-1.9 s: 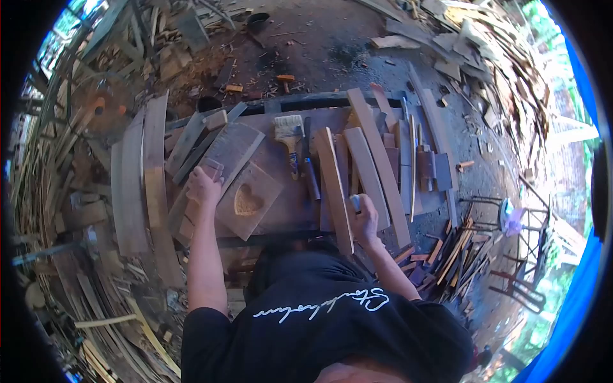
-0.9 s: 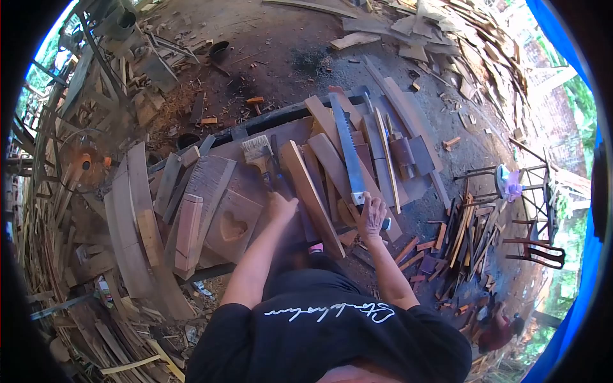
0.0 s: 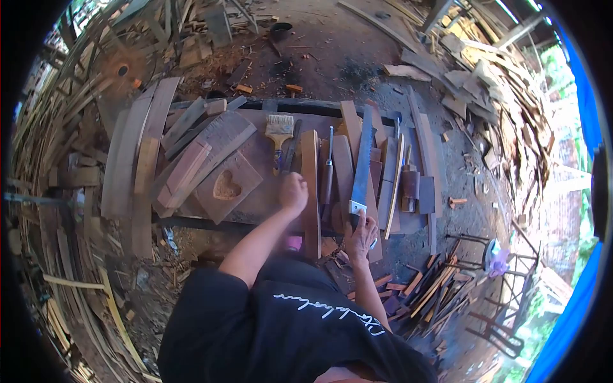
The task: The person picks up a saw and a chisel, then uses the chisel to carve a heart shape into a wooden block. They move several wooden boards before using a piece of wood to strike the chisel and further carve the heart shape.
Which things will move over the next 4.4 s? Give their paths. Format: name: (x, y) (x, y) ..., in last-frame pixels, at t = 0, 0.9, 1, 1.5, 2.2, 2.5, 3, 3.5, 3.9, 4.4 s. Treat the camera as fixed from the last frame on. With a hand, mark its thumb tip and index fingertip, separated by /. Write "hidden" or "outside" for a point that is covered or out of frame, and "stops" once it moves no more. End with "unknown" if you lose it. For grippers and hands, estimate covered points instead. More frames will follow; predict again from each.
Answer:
long thin dark metal file: (291, 151) (296, 153) (288, 150) (240, 147) (210, 154) (209, 149) (206, 142) (208, 145) (208, 137) (203, 139)
left hand: (305, 183)/(298, 179) (281, 208)/(275, 199) (258, 193)/(248, 182) (195, 157)/(187, 142) (191, 142)/(191, 146) (191, 140)/(191, 145) (191, 140)/(192, 147) (188, 135)/(190, 144) stops
right hand: (350, 226)/(364, 211) (279, 195)/(280, 199) (272, 192)/(274, 196) (245, 184)/(248, 185) (217, 185)/(223, 183) (209, 171)/(215, 170) (204, 163)/(210, 162) (209, 166)/(213, 165) (207, 156)/(210, 153) (207, 157)/(209, 153)

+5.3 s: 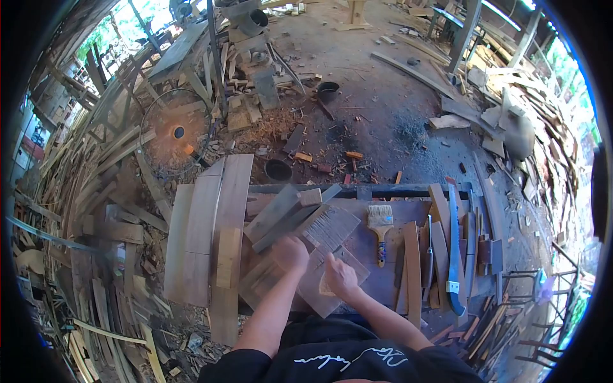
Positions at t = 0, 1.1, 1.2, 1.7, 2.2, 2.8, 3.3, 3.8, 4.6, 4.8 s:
right hand: (328, 266)/(331, 263) (323, 260)/(326, 257) (323, 259)/(325, 256) (333, 271)/(334, 268) (335, 274)/(337, 270) (320, 257)/(322, 253) (322, 260)/(324, 256) (330, 268)/(333, 265) (321, 257)/(323, 254) (335, 271)/(336, 267)

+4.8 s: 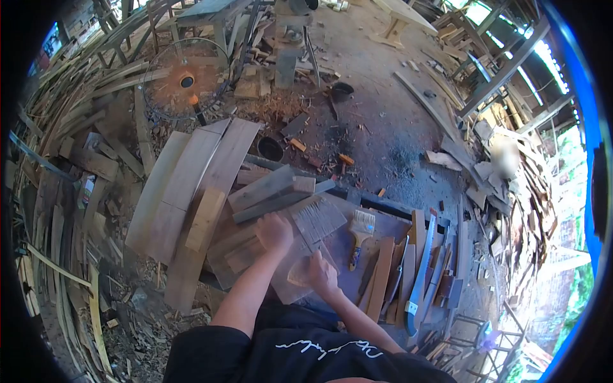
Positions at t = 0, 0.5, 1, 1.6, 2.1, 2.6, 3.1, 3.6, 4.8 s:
long thin dark metal file: (303, 235) (298, 229) (295, 223) (296, 226) (302, 236) (302, 239) (298, 231) (292, 221) (297, 231)
right hand: (313, 262)/(315, 258) (308, 252)/(309, 251) (304, 244)/(306, 240) (306, 250)/(308, 246) (312, 260)/(315, 257) (314, 266)/(317, 263) (311, 256)/(313, 252) (303, 245)/(307, 241) (309, 255)/(313, 252)

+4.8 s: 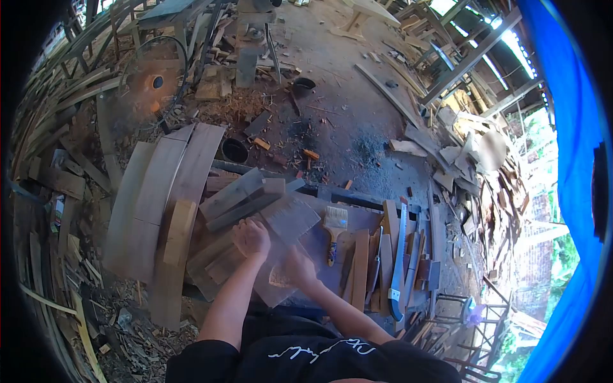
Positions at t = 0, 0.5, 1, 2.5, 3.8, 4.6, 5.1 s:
reddish rectangular wood block: (235, 255) (234, 255) (234, 252) (235, 254) (249, 250) (250, 257) (252, 255)
long thin dark metal file: (274, 235) (270, 228) (267, 224) (278, 241) (280, 244) (279, 243) (281, 238)
right hand: (289, 256)/(291, 254) (283, 250)/(287, 247) (280, 247)/(282, 242) (293, 266)/(295, 259) (299, 267)/(300, 262) (294, 262)/(295, 257) (295, 264)/(296, 259)

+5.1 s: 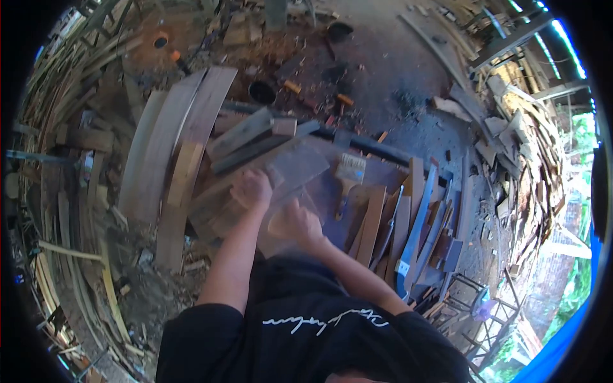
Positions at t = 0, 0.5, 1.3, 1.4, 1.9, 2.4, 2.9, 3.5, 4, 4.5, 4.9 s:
long thin dark metal file: (279, 184) (272, 175) (276, 178) (264, 164) (263, 162) (280, 182) (282, 182) (261, 163) (263, 163) (351, 231) (343, 233)
left hand: (253, 171)/(251, 176) (252, 168)/(252, 176) (253, 169)/(250, 175) (250, 167)/(248, 173) (249, 166)/(247, 172) (250, 165)/(249, 170) (250, 168)/(248, 174) (250, 166)/(249, 172) (250, 165)/(249, 172) (251, 161)/(250, 170) (275, 203)/(261, 175)
right hand: (291, 215)/(294, 209) (288, 206)/(292, 201) (299, 208)/(300, 203) (287, 197)/(290, 191) (290, 194)/(290, 191) (302, 205)/(304, 200) (304, 211)/(306, 206) (283, 190)/(285, 185) (286, 191)/(287, 186) (359, 258)/(363, 256) (349, 256)/(353, 257)

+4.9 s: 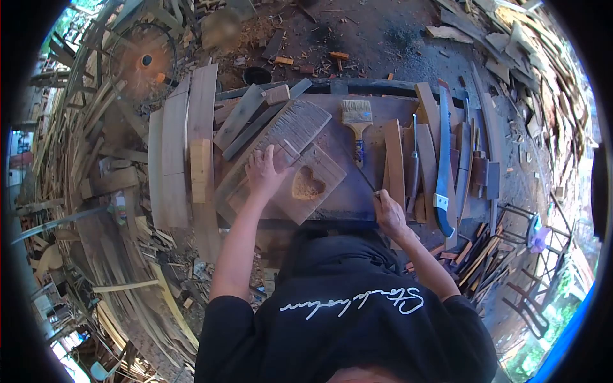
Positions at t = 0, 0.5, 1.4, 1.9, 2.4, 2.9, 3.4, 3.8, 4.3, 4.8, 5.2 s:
reddish rectangular wood block: (262, 178) (252, 174) (254, 170) (254, 170) (254, 170) (256, 170) (255, 170) (254, 170) (248, 176) stops
long thin dark metal file: (363, 176) (290, 155) (286, 149) (273, 136) (273, 139) (285, 155) (289, 158) (296, 165) (280, 144) (265, 128) (272, 134)
left hand: (287, 166)/(265, 144) (276, 151)/(266, 136) (259, 137)/(259, 149) (262, 137)/(260, 148) (262, 136)/(261, 148) (260, 134)/(260, 146) (259, 137)/(259, 142) stops
right hand: (376, 199)/(381, 199) (311, 183)/(317, 181) (311, 188)/(313, 181) (296, 167)/(298, 162) (293, 168)/(296, 157) (311, 185)/(313, 177) (309, 190)/(311, 179) (317, 190)/(319, 184) (302, 173)/(304, 169) (292, 163)/(295, 159) (297, 169)/(301, 166)

